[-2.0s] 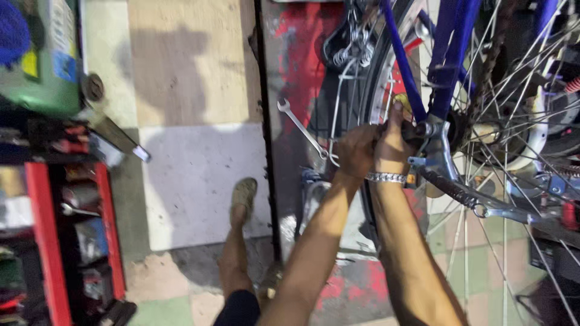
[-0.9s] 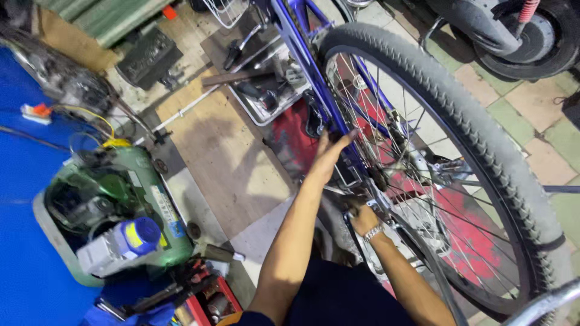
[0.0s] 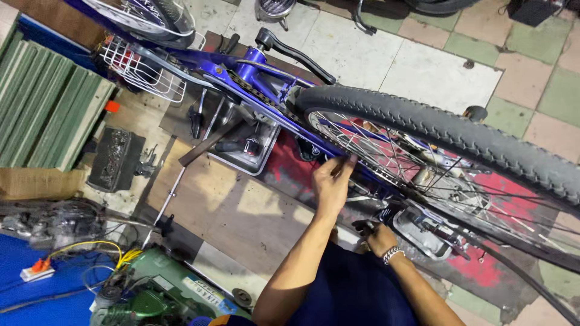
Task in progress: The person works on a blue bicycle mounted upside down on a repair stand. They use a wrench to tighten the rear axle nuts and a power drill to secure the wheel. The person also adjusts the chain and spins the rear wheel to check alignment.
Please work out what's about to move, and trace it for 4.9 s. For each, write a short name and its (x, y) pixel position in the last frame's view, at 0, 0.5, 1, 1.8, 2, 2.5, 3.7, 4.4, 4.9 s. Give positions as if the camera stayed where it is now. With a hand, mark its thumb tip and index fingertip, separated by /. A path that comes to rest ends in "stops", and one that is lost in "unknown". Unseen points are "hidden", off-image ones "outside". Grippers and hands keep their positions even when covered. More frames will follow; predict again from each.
bicycle crank with pedals: (249, 71) (249, 71) (249, 71) (253, 78) (252, 75) (243, 69) (235, 70) (209, 59) (239, 64)
bicycle chain: (344, 149) (335, 141) stops
small silver wrench: (367, 226) (382, 233) (362, 223) (297, 189) (295, 190) (303, 193) (298, 192) (307, 196) (317, 195)
dark slim hand tool: (360, 225) (376, 240) (358, 232) (289, 196) (288, 196) (297, 203) (293, 202) (299, 205) (309, 201)
left hand: (354, 160)/(354, 162) (355, 186)/(357, 184) (239, 132)/(215, 117) (263, 125)/(262, 125) (280, 130)/(286, 131) (288, 141)/(290, 132) (119, 36)/(120, 29) (244, 115)/(229, 88) (285, 161)/(291, 144)
right hand: (365, 229)/(361, 228) (384, 241)/(378, 234) (363, 229)/(361, 223) (294, 196)/(288, 195) (291, 195)/(285, 192) (299, 201)/(295, 199) (297, 203)/(291, 196) (302, 204)/(297, 198) (315, 202)/(310, 195)

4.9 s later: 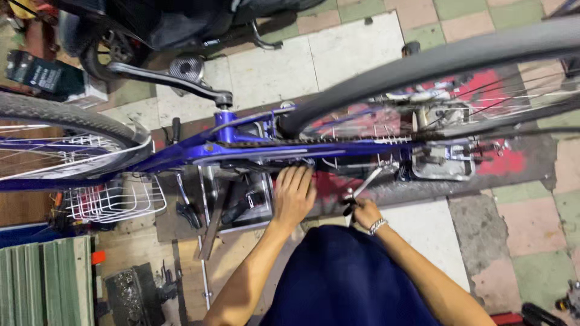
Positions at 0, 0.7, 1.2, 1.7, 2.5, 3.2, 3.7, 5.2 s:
small silver wrench: (351, 198) (384, 204) (391, 204) stops
dark slim hand tool: (348, 209) (379, 216) (387, 217) (387, 219) (386, 215) (386, 215) (387, 216) (388, 221)
left hand: (314, 188)/(309, 171) (378, 144)/(364, 139) (382, 147)/(380, 158) (376, 142)/(374, 145) (376, 143)/(375, 145) (375, 141)/(373, 144) (374, 140)/(372, 143) (374, 142)/(377, 146)
right hand: (354, 206)/(344, 203) (384, 214)/(374, 209) (392, 213)/(382, 211) (392, 214)/(383, 213) (393, 214)/(382, 212) (392, 212)/(382, 210) (391, 212)/(382, 210) (390, 215)/(386, 213)

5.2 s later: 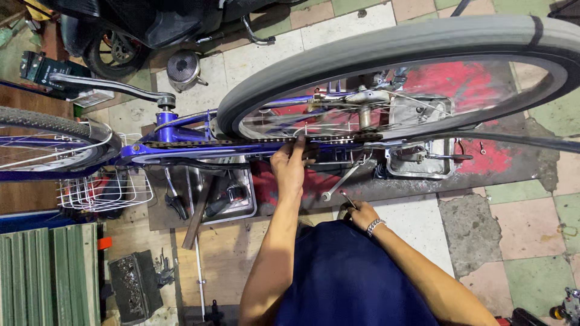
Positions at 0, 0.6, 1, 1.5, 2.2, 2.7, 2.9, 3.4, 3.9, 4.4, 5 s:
bicycle chain: (276, 141) (275, 141) (274, 140) (273, 140) (273, 141) (217, 146) stops
small silver wrench: (349, 199) (343, 199) (341, 193) (372, 172) (375, 167) (368, 173) (335, 198) (274, 200) (267, 190) (263, 182) (284, 172)
dark slim hand tool: (347, 214) (347, 215) (346, 206) (370, 185) (368, 178) (365, 204) (347, 196) (302, 204) (304, 243) (301, 245) (409, 182)
left hand: (302, 137)/(308, 141) (302, 137)/(307, 147) (302, 137)/(307, 145) (302, 138)/(305, 142) (302, 138)/(306, 143) (318, 177)/(320, 182) (336, 209)/(336, 211) (287, 225)/(291, 231) (278, 182)/(279, 185) (280, 201)/(281, 200) (326, 198)/(324, 201)
right hand: (349, 208)/(347, 206) (348, 209)/(347, 207) (345, 195)/(348, 208) (371, 178)/(371, 188) (370, 169)/(371, 178) (371, 178)/(365, 182) (351, 187)/(344, 188) (298, 199)/(296, 200) (305, 233)/(302, 235) (300, 239)/(298, 241) (409, 181)/(409, 178)

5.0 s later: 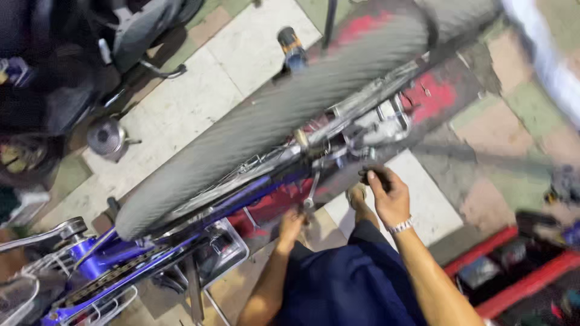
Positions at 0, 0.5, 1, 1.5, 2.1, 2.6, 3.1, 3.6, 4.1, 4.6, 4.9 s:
bicycle chain: (113, 281) (113, 281) (113, 281) (113, 281) (113, 281) (209, 212) (216, 212) stops
left hand: (307, 214)/(307, 217) (326, 210)/(330, 208) (326, 216)/(328, 212) (303, 209)/(301, 201) (269, 193)/(270, 198) (250, 197)/(259, 196) (249, 197)/(260, 199) (251, 198)/(259, 197) (265, 205)/(269, 184) (270, 198)/(273, 187) (276, 200)/(274, 187)
right hand: (371, 176)/(370, 171) (357, 165)/(352, 157) (348, 166)/(341, 148) (348, 164)/(340, 150) (344, 155)/(340, 153) (339, 150)/(335, 146) stops

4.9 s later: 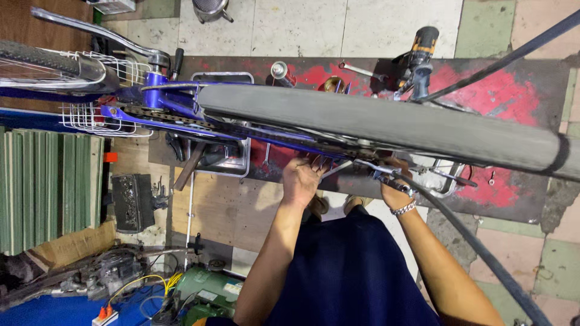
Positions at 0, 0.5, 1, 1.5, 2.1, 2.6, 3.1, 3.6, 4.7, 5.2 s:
orange and black impact driver: (420, 50) (420, 50) (420, 50) (420, 50) (420, 50) (409, 60) outside outside outside outside
left hand: (304, 158)/(311, 148) (300, 170)/(309, 171) (324, 244)/(338, 262) (367, 255)/(369, 263) (575, 160)/(556, 148) (419, 58)/(393, 44) (545, 105)/outside outside outside outside
right hand: (380, 168)/(380, 162) (383, 179)/(398, 174) (356, 246)/(370, 245) (349, 264)/(351, 261) (512, 191)/(507, 188) (525, 258)/(523, 255) (545, 265)/(543, 260) outside outside outside

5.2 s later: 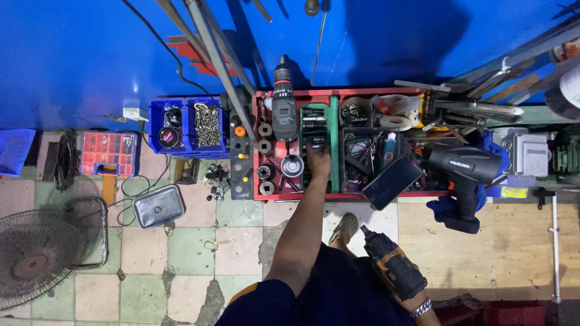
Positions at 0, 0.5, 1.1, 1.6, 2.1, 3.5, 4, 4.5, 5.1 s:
orange and black impact driver: (394, 265) (406, 270) outside outside outside outside outside outside outside
long chrome socket: hidden (321, 146) (501, 307) outside outside outside outside outside outside
green socket case: (320, 143) (325, 141) (458, 225) hidden hidden hidden hidden hidden hidden
left hand: (328, 145)/(313, 140) (324, 145)/(313, 138) outside outside outside outside outside outside outside
right hand: (386, 276)/(387, 258) (390, 277)/(390, 258) outside outside outside outside outside outside outside

